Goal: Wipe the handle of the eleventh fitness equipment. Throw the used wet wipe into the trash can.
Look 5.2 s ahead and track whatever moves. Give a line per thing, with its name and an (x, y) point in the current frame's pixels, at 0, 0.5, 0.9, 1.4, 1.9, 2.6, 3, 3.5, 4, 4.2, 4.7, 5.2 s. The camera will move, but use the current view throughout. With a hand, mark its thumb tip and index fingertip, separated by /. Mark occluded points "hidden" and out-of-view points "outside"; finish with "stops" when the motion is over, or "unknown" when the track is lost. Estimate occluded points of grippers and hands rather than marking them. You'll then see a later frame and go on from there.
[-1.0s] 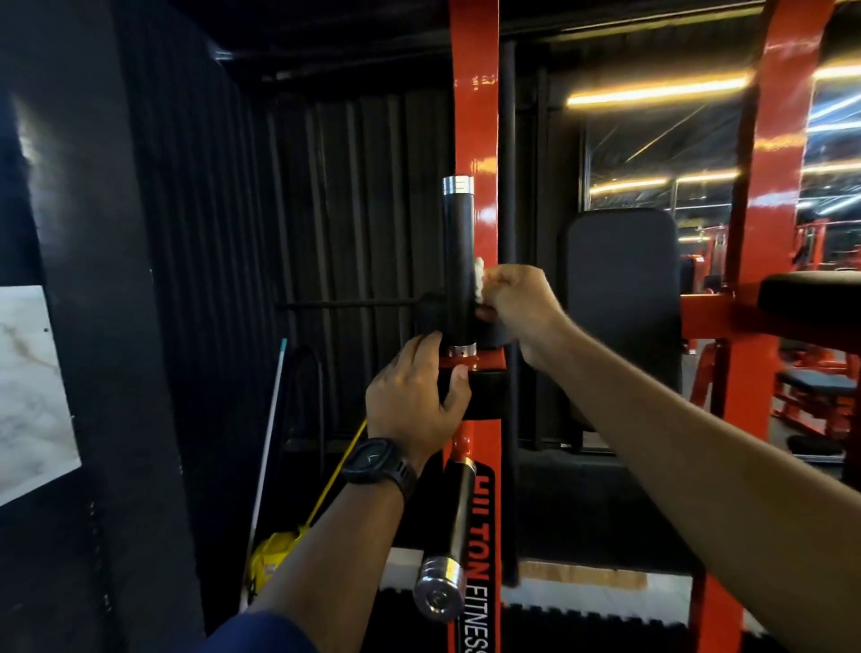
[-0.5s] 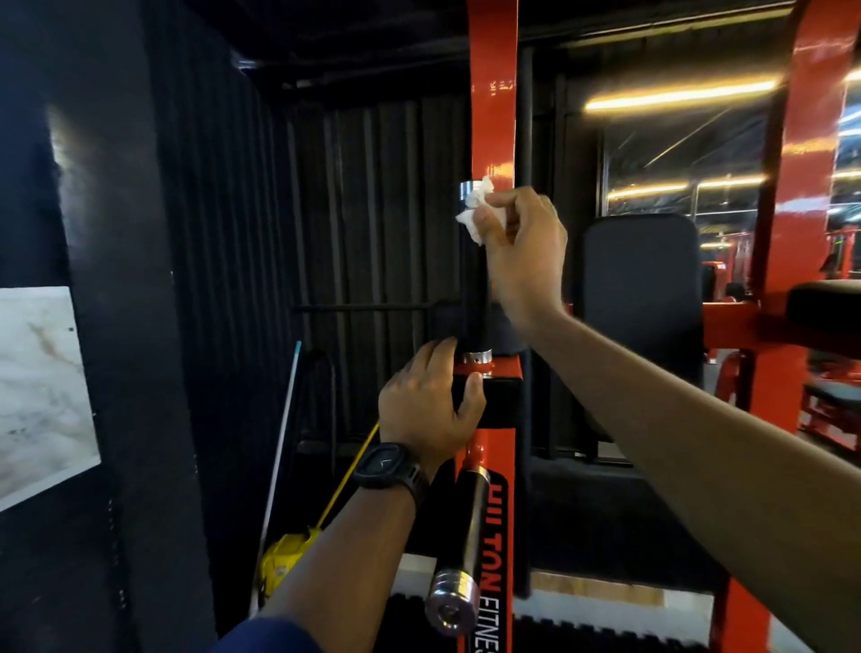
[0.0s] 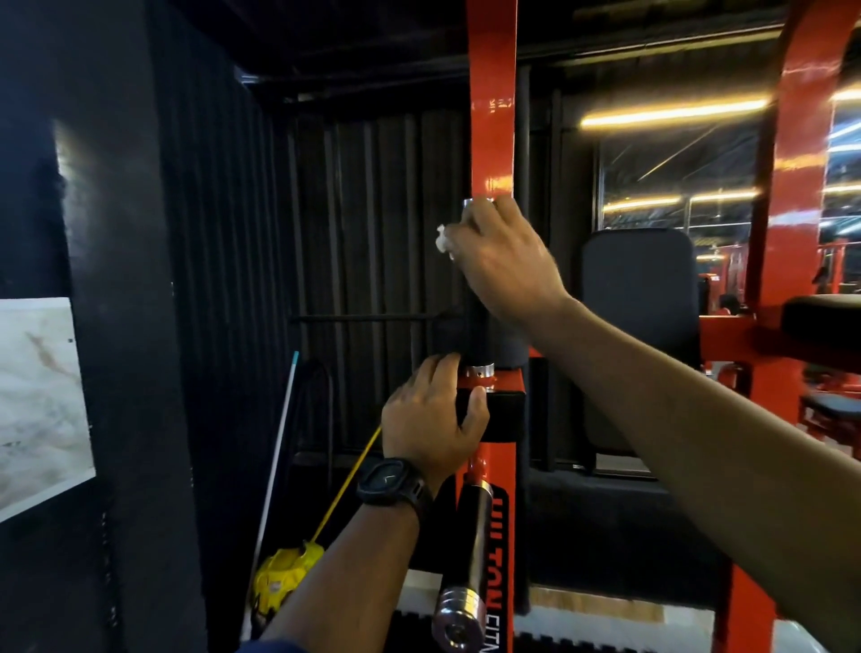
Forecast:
crumpled white wet wipe: (444, 240) (445, 335) (483, 341) (489, 241) (472, 326) (508, 424) outside hidden hidden hidden hidden hidden
left hand: (476, 382)/(455, 358) (477, 384)/(455, 368) (479, 387)/(458, 366) (480, 388)/(458, 366) (480, 383)/(465, 357) (480, 435)/(493, 439) outside unknown
right hand: (466, 247)/(454, 235) (461, 340)/(454, 333) (490, 344)/(486, 342) (496, 253)/(496, 242) (483, 332)/(472, 334) (509, 470)/(507, 430) outside unknown

